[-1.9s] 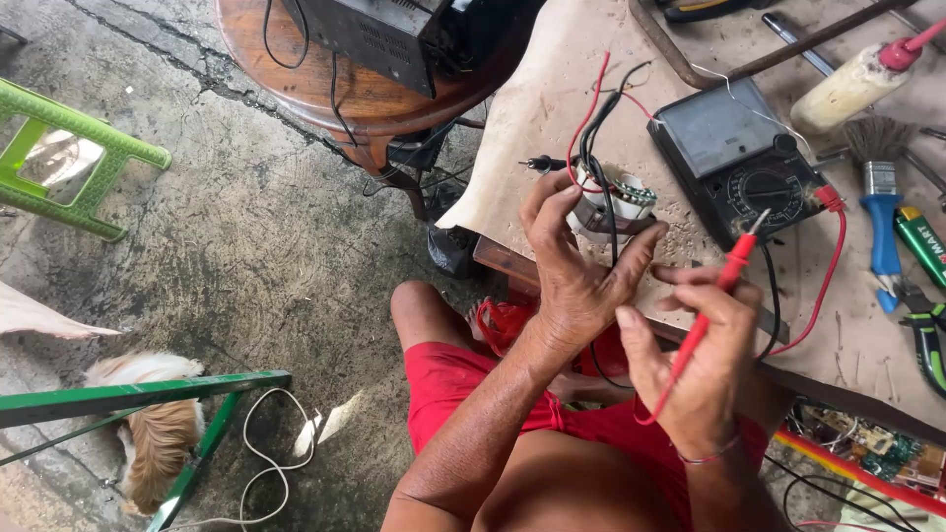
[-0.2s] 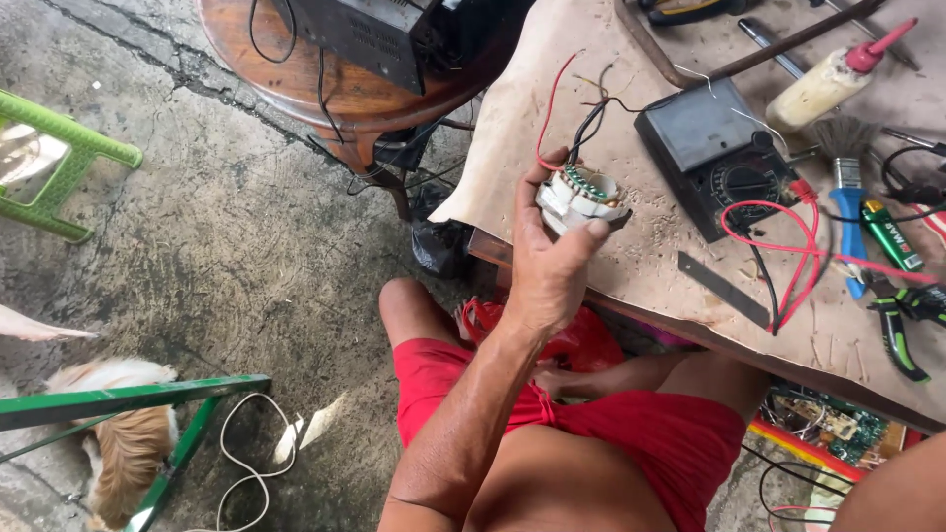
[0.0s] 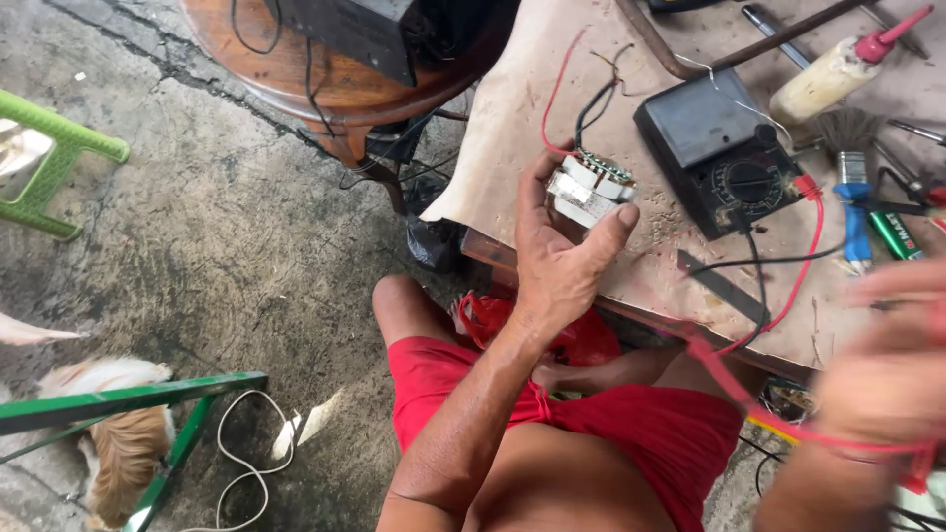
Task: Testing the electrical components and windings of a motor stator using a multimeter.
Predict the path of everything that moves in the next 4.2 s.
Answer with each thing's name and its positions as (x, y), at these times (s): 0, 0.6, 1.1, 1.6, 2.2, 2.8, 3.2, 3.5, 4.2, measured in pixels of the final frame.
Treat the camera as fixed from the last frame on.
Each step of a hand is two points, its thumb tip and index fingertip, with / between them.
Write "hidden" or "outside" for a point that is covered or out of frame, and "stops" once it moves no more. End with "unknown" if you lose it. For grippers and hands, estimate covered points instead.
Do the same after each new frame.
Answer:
motor stator with wires: (591, 192) (595, 201) (598, 204) (597, 202) (599, 203) (601, 205) (602, 205) (603, 205) (614, 213)
red multimeter probe: hidden (689, 287) (673, 286) (670, 287) (670, 291) (668, 294) (665, 292) (671, 295) (692, 320)
left hand: (630, 213)/(572, 157) (637, 231)/(570, 171) (639, 234)/(571, 179) (638, 235)/(570, 176) (633, 236)/(572, 188) (629, 240)/(574, 191) (633, 244)/(575, 194) (634, 244)/(574, 192) (650, 256)/(578, 203)

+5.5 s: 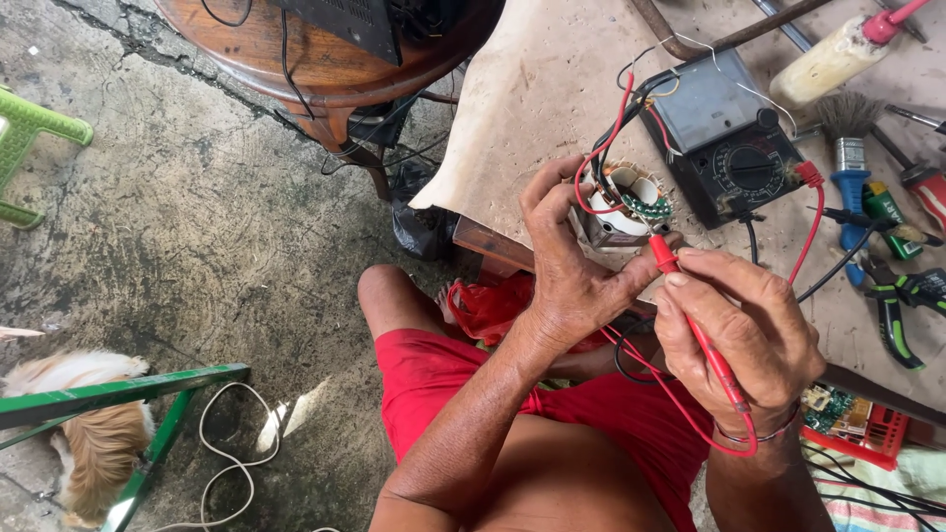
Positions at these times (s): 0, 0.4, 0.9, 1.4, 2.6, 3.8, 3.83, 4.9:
red multimeter probe: (696, 319) (697, 323) (696, 320) (697, 319) (716, 322) (718, 319) (720, 321) (731, 317)
right hand: (666, 291)/(672, 279) (669, 294)/(673, 282) (669, 289)/(673, 279) (668, 287)/(674, 278) (682, 284)/(689, 277) (683, 285)/(693, 277) (686, 285)/(696, 277) (696, 277)/(705, 270)

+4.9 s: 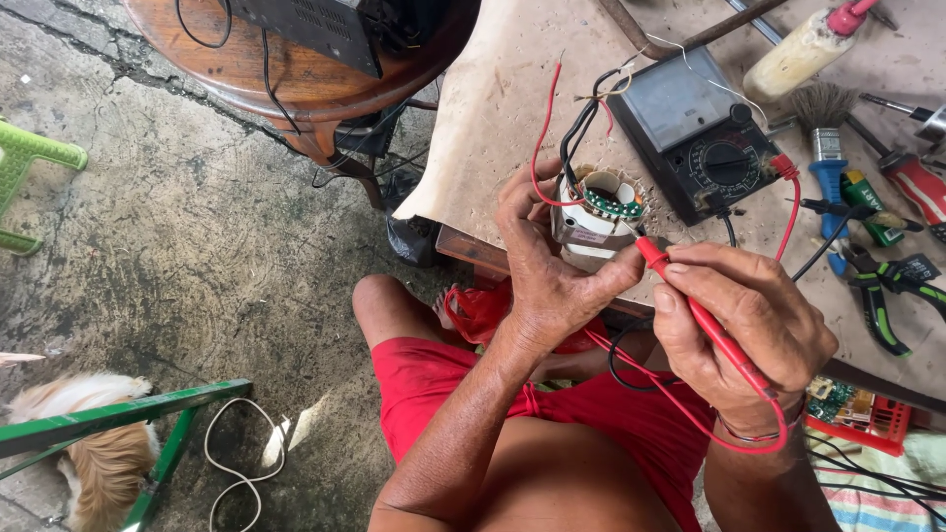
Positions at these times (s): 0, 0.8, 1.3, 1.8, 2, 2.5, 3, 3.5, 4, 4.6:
motor stator with wires: (600, 216) (601, 219) (601, 221) (601, 222) (601, 222) (599, 224) (602, 226) (600, 228) (596, 233) (603, 235)
red multimeter probe: (702, 315) (707, 313) (701, 314) (701, 316) (700, 316) (701, 315) (703, 317) (711, 313) (734, 321) (744, 318)
left hand: (642, 249)/(549, 181) (644, 250)/(554, 181) (646, 257)/(557, 187) (642, 253)/(558, 187) (639, 255)/(558, 186) (639, 254)/(559, 183) (641, 257)/(555, 184) (639, 259)/(554, 182) (628, 268)/(555, 182) (630, 276)/(561, 185)
right hand: (667, 277)/(675, 269) (672, 275)/(681, 269) (662, 276)/(673, 273) (662, 280)/(674, 274) (662, 279)/(673, 274) (665, 279)/(674, 271) (664, 277)/(672, 271) (675, 279)/(683, 269) (697, 285)/(703, 277) (698, 283)/(701, 278)

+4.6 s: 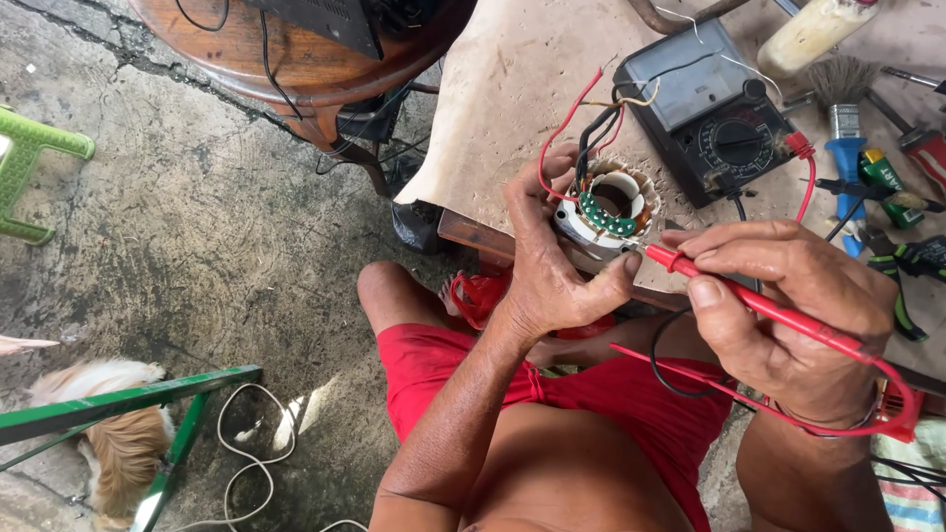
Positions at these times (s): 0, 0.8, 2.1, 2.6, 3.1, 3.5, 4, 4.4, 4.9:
motor stator with wires: (606, 216) (617, 210) (619, 207) (619, 205) (621, 208) (616, 206) (613, 207) (608, 198) (588, 183)
red multimeter probe: (751, 300) (742, 298) (760, 291) (773, 294) (765, 285) (763, 291) (763, 291) (765, 292) (720, 266)
left hand: (633, 258)/(563, 165) (657, 251)/(569, 172) (661, 253)/(567, 174) (660, 252)/(566, 171) (658, 252)/(565, 169) (654, 247)/(566, 170) (651, 244)/(563, 171) (643, 234)/(561, 166) (589, 204)/(554, 159)
right hand: (703, 264)/(706, 260) (704, 260)/(717, 250) (726, 251)/(735, 247) (739, 254)/(748, 251) (728, 246)/(741, 242) (724, 252)/(734, 245) (729, 253)/(737, 246) (731, 277)/(740, 238) (684, 269)/(683, 234)

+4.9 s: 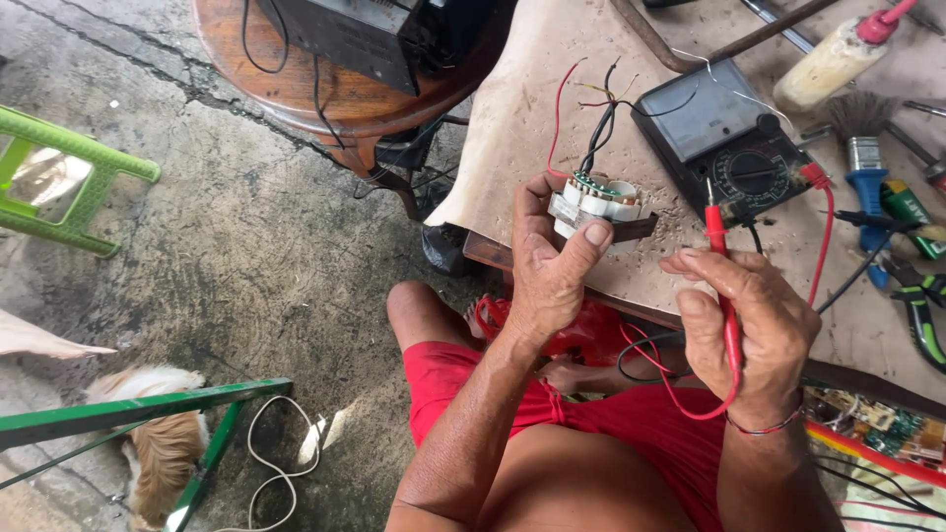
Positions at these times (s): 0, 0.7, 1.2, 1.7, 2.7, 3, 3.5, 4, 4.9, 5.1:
motor stator with wires: (600, 208) (593, 210) (580, 211) (583, 226) (604, 216) (608, 217) (614, 219) (614, 222) (621, 217) (621, 217)
red multimeter probe: (724, 287) (715, 283) (702, 275) (657, 272) (680, 248) (682, 246) (683, 243) (684, 253) (812, 304) (802, 295)
left hand: (600, 227)/(569, 186) (571, 216)/(566, 179) (538, 204)/(577, 187) (528, 210)/(573, 178) (617, 242)/(576, 185) (626, 243)/(580, 183) (644, 245)/(578, 179) (640, 269)/(585, 184) (593, 261)/(549, 176) (561, 252)/(523, 187)
right hand: (689, 289)/(689, 257) (675, 280)/(681, 256) (655, 273)/(669, 250) (598, 272)/(627, 237) (638, 247)/(658, 214) (644, 246)/(662, 213) (649, 245)/(668, 209) (633, 255)/(657, 223) (780, 313)/(787, 261) (771, 307)/(777, 256)

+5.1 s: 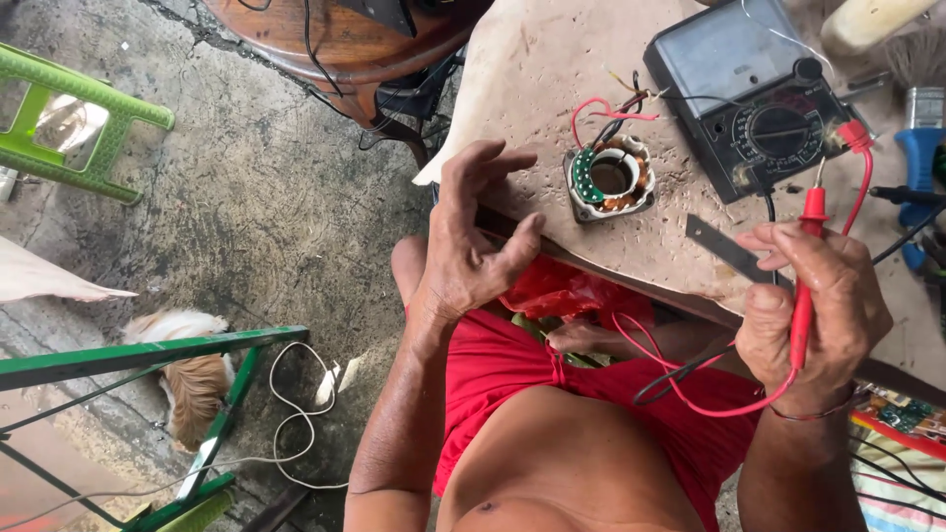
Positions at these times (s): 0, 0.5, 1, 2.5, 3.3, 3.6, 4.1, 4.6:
motor stator with wires: (609, 179) (607, 176) (597, 168) (576, 158) (575, 153) (575, 153) (568, 153) (560, 148)
red multimeter probe: (806, 276) (783, 274) (769, 268) (753, 271) stops
left hand: (539, 218)/(497, 144) (605, 229)/(561, 100) (634, 201)/(545, 139) (623, 194)/(548, 139) (613, 195)/(544, 137) (618, 197)/(545, 138) (606, 192)/(537, 134) (582, 185)/(528, 134)
right hand: (767, 288)/(784, 229) (747, 279)/(760, 236) (733, 271)/(741, 227) (718, 269)/(728, 230) stops

